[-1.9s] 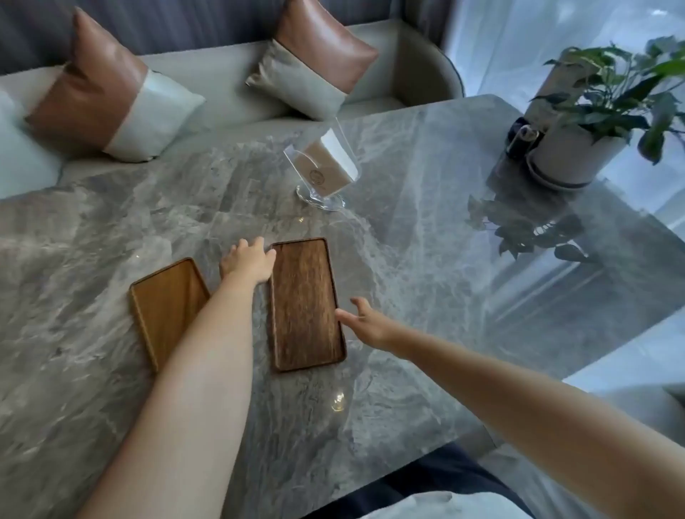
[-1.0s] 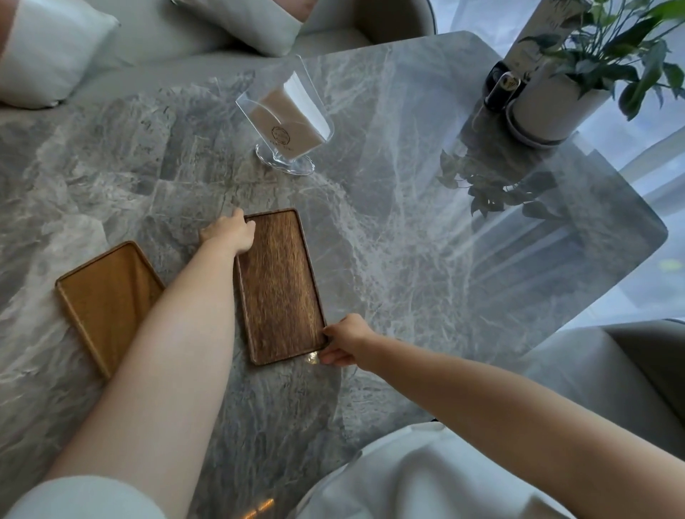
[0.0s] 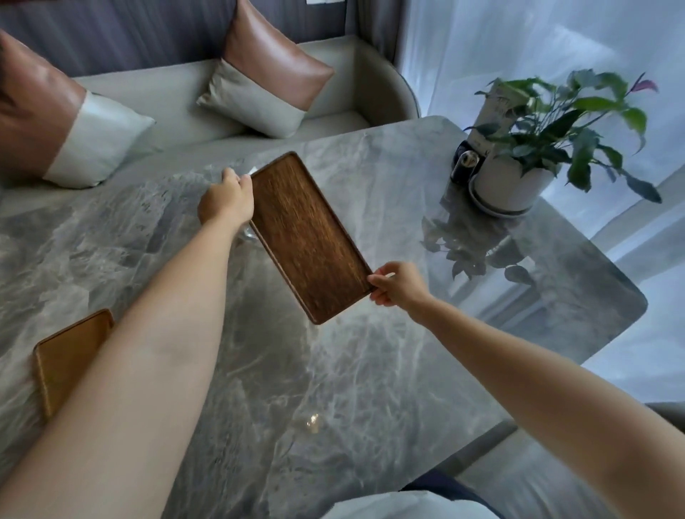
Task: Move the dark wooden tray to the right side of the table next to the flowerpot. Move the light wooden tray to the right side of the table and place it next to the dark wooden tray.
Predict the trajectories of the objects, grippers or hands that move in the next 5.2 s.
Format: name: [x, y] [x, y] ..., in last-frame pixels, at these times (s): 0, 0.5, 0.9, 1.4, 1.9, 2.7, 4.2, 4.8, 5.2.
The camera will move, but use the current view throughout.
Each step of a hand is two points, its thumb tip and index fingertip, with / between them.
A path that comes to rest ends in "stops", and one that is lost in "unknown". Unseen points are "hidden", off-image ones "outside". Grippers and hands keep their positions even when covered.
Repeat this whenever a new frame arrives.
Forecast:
dark wooden tray: [309, 239] [436, 205] [455, 222] [448, 230] [450, 226] [454, 214] stops
light wooden tray: [73, 362] [73, 362] [73, 362] [73, 362] [73, 362] [73, 362] [92, 395] [100, 397] [107, 372]
left hand: [239, 173]/[230, 185] [391, 155]/[373, 163] [420, 178]/[402, 183] [419, 186]/[400, 191] [428, 189]/[408, 186] [362, 179]/[348, 150] [40, 358]/[16, 344] [50, 344]/[39, 353] [37, 316]/[25, 324]
right hand: [368, 277]/[372, 283] [495, 230]/[498, 236] [510, 240]/[518, 243] [501, 241]/[503, 250] [505, 236]/[508, 248] [420, 189]/[437, 156] [126, 412]/[152, 401] [156, 414]/[158, 420] [174, 382]/[175, 392]

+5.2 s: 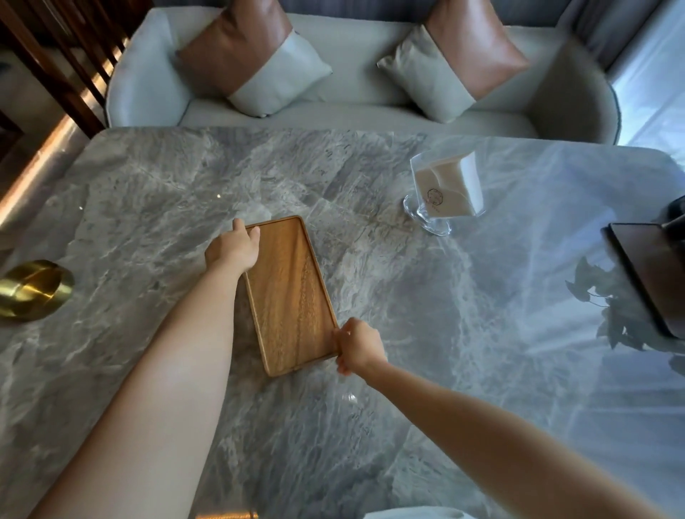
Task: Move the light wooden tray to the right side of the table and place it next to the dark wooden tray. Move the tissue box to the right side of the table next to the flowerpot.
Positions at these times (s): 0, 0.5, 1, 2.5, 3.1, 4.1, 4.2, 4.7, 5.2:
light wooden tray: [289, 295] [433, 234] [599, 245] [610, 279] stops
clear acrylic tissue box: [444, 190] [444, 190] [444, 190] [444, 190] [444, 190] [447, 188] [448, 188] [480, 199] outside
left hand: [251, 225]/[235, 227] [376, 148]/[349, 152] [557, 161]/[519, 162] [583, 229]/[554, 213] [576, 163]/[558, 129] [433, 198]/[439, 142] [433, 197]/[441, 145] [469, 203]/[466, 165] [680, 216]/[683, 168]
right hand: [342, 330]/[338, 339] [488, 273]/[482, 285] [649, 292]/[649, 305] [673, 319]/[673, 327] [641, 220]/[665, 213] [450, 209]/[488, 165] [455, 207]/[489, 165] [500, 215]/[528, 169] outside

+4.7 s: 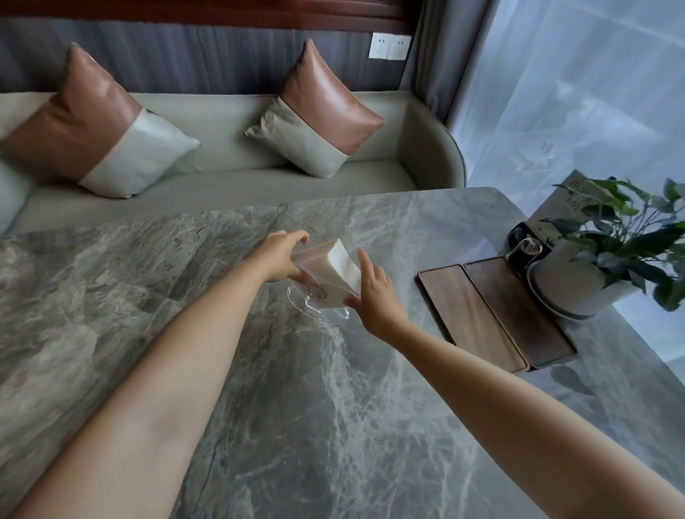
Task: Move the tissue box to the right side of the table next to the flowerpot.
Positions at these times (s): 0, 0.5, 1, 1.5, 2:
clear acrylic tissue box: [324, 278] [501, 270] outside outside outside
left hand: [312, 285]/[306, 243] [489, 274]/[482, 227] [683, 339]/[677, 292] outside outside
right hand: [343, 294]/[360, 243] [526, 295]/[555, 239] outside outside outside

